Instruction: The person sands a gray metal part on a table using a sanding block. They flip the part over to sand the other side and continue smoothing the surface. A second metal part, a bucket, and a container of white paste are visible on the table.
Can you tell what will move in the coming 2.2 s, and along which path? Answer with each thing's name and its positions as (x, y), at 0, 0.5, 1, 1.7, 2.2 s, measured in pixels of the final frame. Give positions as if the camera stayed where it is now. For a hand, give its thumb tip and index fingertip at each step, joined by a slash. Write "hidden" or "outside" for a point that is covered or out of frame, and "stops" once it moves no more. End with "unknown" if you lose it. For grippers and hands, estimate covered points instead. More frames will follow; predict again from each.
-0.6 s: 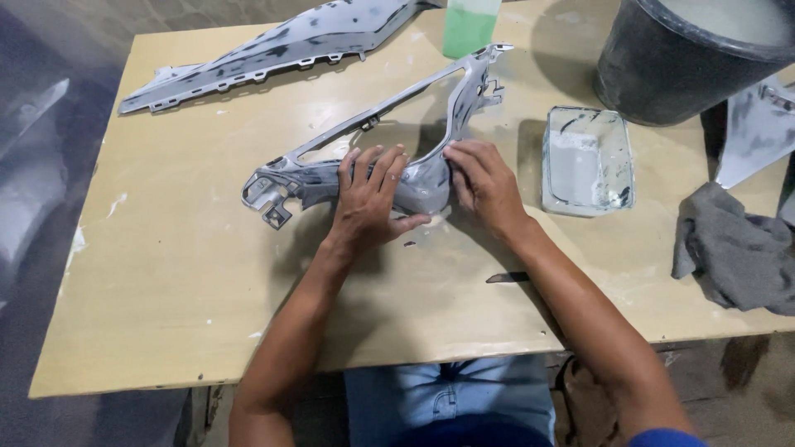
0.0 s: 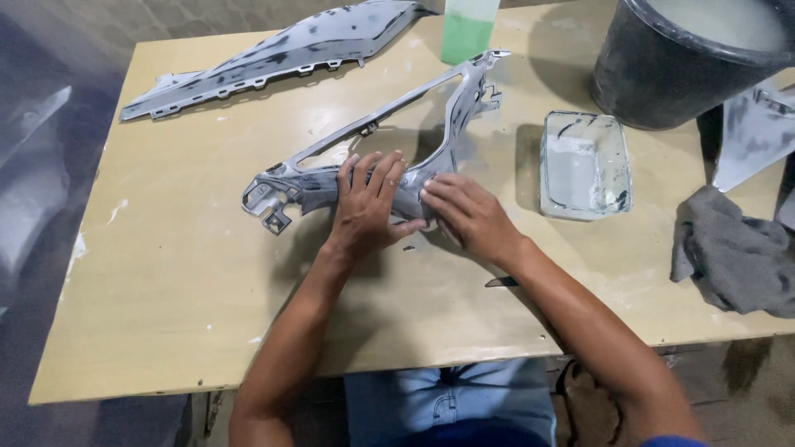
small gray sanding pad: (427, 199) (431, 195) (450, 170) (452, 180) (433, 204)
right hand: (434, 207)/(422, 193) (440, 201)/(428, 188) (454, 174)/(445, 159) (457, 188)/(447, 169) (439, 213)/(429, 197)

